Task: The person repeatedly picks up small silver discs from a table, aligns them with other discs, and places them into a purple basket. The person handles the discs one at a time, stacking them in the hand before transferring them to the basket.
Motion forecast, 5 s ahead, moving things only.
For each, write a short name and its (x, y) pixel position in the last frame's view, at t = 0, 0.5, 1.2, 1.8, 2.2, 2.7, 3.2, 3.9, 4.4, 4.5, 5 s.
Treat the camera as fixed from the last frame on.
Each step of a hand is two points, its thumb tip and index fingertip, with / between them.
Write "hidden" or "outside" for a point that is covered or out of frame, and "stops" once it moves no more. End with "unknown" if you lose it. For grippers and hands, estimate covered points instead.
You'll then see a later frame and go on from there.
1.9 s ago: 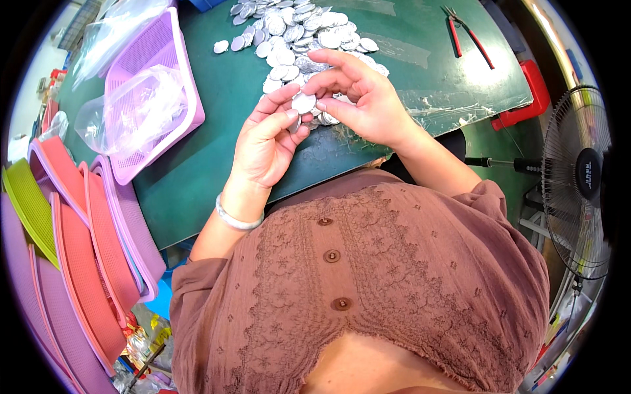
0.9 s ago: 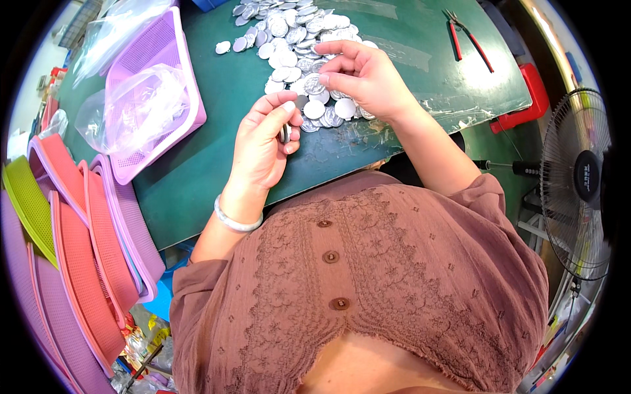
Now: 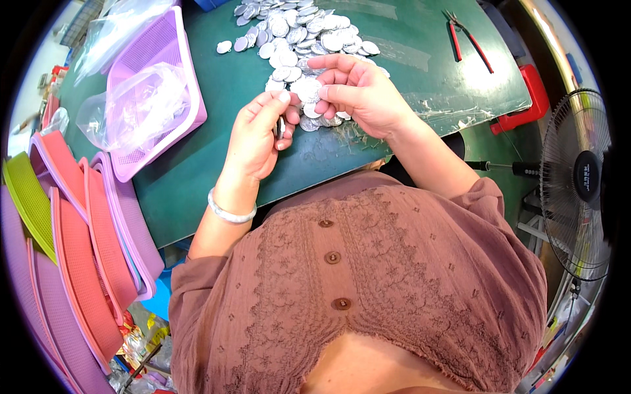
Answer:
stack of silver discs: (280, 127) (283, 131) (285, 126) (268, 126) (276, 143) (278, 140) (281, 137) stops
silver disc: (310, 91) (301, 93) (302, 103) (275, 118) hidden hidden hidden hidden hidden hidden hidden
silver disc: hidden hidden hidden hidden (312, 97) (305, 105) (307, 105) (305, 106) (304, 106) (294, 107) hidden
left hand: (287, 98)/(294, 99) (292, 101)/(295, 101) (287, 102)/(293, 90) (263, 103)/(276, 97) (288, 110)/(288, 102) (290, 103)/(294, 102) (289, 102)/(293, 103) (293, 111)/(290, 92) (296, 115)/(295, 91) (282, 113)/(288, 96) (280, 106)/(285, 107)
right hand: (325, 89)/(312, 68) (320, 91)/(307, 73) (322, 103)/(310, 67) (329, 111)/(308, 78) (325, 95)/(316, 69) (323, 99)/(309, 74) (324, 99)/(314, 73) (323, 108)/(324, 45) (327, 105)/(326, 42) (334, 99)/(323, 53) (358, 116)/(330, 88)

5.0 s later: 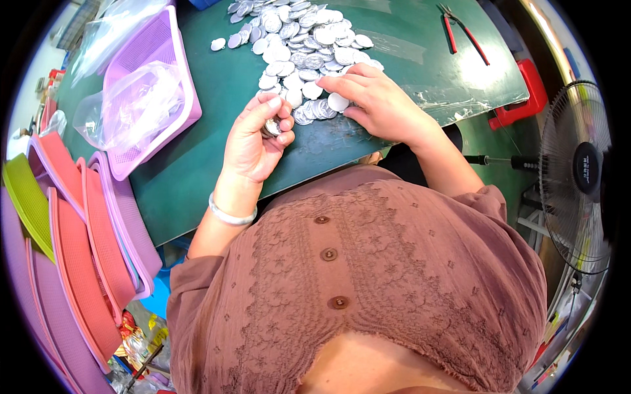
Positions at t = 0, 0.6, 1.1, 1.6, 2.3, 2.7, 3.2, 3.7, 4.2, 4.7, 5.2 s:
stack of silver discs: (271, 128) (283, 134) (283, 131) (281, 134) (273, 126) (274, 128) (279, 125) (283, 131) (283, 132) (284, 132) (275, 131)
silver disc: (338, 101) (308, 101) (306, 99) (304, 105) (284, 106) (283, 118) hidden hidden hidden hidden hidden
silver disc: hidden hidden hidden hidden hidden hidden (316, 95) (303, 97) (303, 99) (304, 103) (282, 111)
left hand: (273, 100)/(278, 102) (295, 103)/(298, 100) (291, 101)/(301, 97) (293, 105)/(290, 86) (274, 100)/(286, 90) (278, 105)/(282, 94) (309, 113)/(309, 108) (290, 104)/(294, 102) (290, 104)/(294, 105) (295, 112)/(294, 91) (273, 110)/(277, 103)
right hand: (353, 109)/(323, 82) (327, 108)/(314, 52) (326, 103)/(317, 56) (326, 107)/(314, 57) (336, 98)/(323, 56) (336, 118)/(313, 81) (314, 105)/(309, 70) (317, 92)/(306, 75) (319, 91)/(310, 74) (322, 108)/(313, 63) (358, 162)/(328, 133)

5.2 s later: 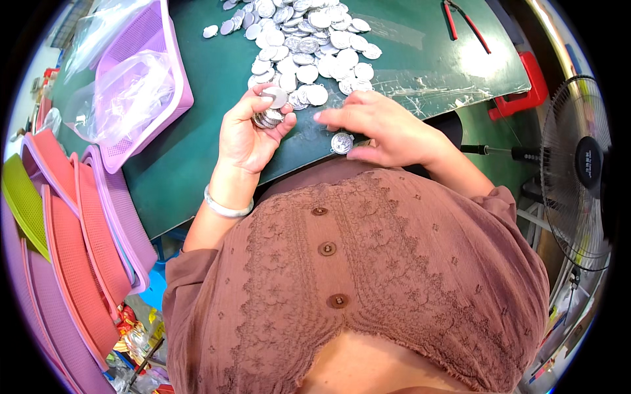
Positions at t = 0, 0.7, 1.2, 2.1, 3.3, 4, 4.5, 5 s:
stack of silver discs: (268, 117) (291, 134) (282, 126) (283, 127) (85, 69) hidden hidden hidden
silver disc: (342, 143) (312, 97) (304, 98) (303, 100) hidden hidden hidden hidden
left hand: (266, 95)/(270, 88) (300, 107)/(303, 99) (289, 98)/(294, 100) (289, 105)/(290, 91) (103, 53)/(107, 44) (180, 72)/(182, 67) (251, 83)/(263, 75) (260, 89)/(265, 79)
right hand: (356, 148)/(323, 118) (316, 113)/(308, 60) (322, 91)/(311, 57) (323, 105)/(320, 42) (322, 89)/(307, 68) (275, 57)/(258, 46) (283, 70)/(254, 53) (288, 77)/(277, 44)

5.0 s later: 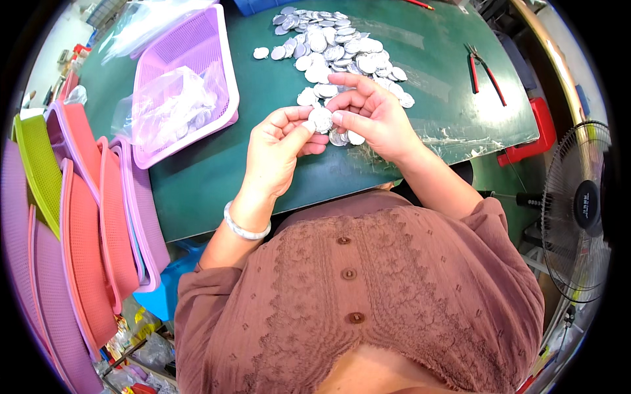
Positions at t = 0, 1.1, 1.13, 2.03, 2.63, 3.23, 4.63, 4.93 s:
silver disc: (320, 119) (307, 131) (306, 131) (286, 150) (280, 150) (287, 156) (291, 147) (293, 150)
silver disc: hidden hidden hidden hidden hidden (304, 121) (327, 130) (421, 84)
left hand: (309, 121)/(313, 112) (302, 132)/(298, 107) (300, 132)/(297, 108) (291, 128)/(294, 117) (284, 126)/(286, 116) (294, 125)/(297, 122) (317, 135)/(311, 113) (295, 131)/(296, 123)
right hand: (338, 116)/(330, 82) (336, 113)/(325, 81) (334, 112)/(323, 80) (308, 111)/(287, 86) (298, 95)/(290, 73) (316, 113)/(304, 85) (342, 126)/(332, 89) (429, 85)/(427, 62)

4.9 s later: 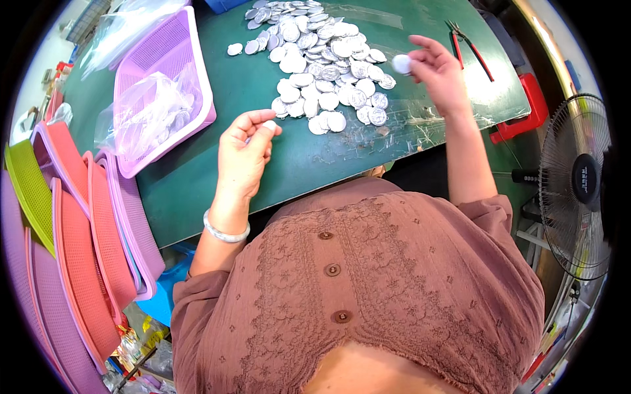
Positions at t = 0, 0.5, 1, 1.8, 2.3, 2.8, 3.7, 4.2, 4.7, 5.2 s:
silver disc: (401, 64) (429, 69) stops
silver disc: hidden hidden (308, 127) (305, 117) (304, 119) (302, 125) (275, 142) stops
left hand: (274, 123)/(275, 114) (281, 122)/(283, 112) (295, 128)/(302, 123) (293, 122)/(291, 118) (288, 121)/(294, 117) (294, 128)/(291, 108) (277, 127)/(283, 116) (287, 113)/(288, 109) (282, 112)/(290, 114) (281, 113)/(290, 119)
right hand: (411, 65)/(408, 42) (353, 88)/(336, 66) (323, 115)/(299, 98) (322, 115)/(312, 86) (321, 115)/(311, 87) (330, 111)/(321, 76) (313, 81)/(296, 64) (303, 93)/(283, 66) (311, 102)/(299, 73) (313, 106)/(303, 73)

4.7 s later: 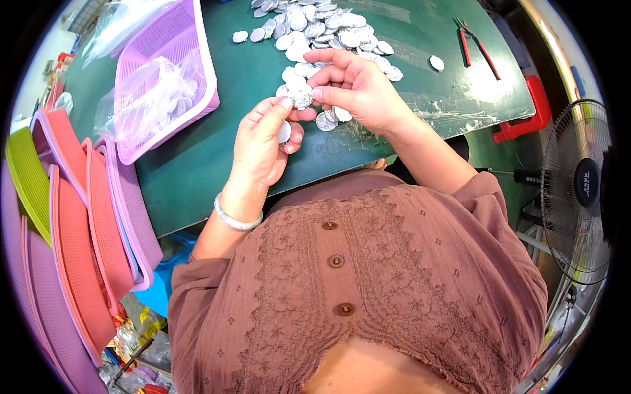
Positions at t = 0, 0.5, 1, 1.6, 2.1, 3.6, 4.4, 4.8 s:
silver disc: (283, 132) (283, 133) (281, 129) (273, 135) (267, 140) hidden hidden hidden
silver disc: (301, 96) (302, 98) (300, 102) (295, 109) (273, 128) (278, 136) (270, 135) (266, 135)
silver disc: hidden hidden hidden hidden hidden (300, 102) (302, 107) (274, 120)
left hand: (287, 101)/(294, 102) (285, 101)/(294, 108) (282, 101)/(296, 91) (290, 109)/(289, 86) (268, 110)/(274, 101) (281, 104)/(286, 102) (293, 115)/(285, 93) (263, 111)/(274, 100)
right hand: (316, 91)/(305, 61) (318, 95)/(309, 62) (320, 106)/(311, 64) (332, 95)/(323, 57) (304, 82)/(287, 65) (319, 101)/(307, 67) (322, 110)/(314, 61) (324, 98)/(309, 66)

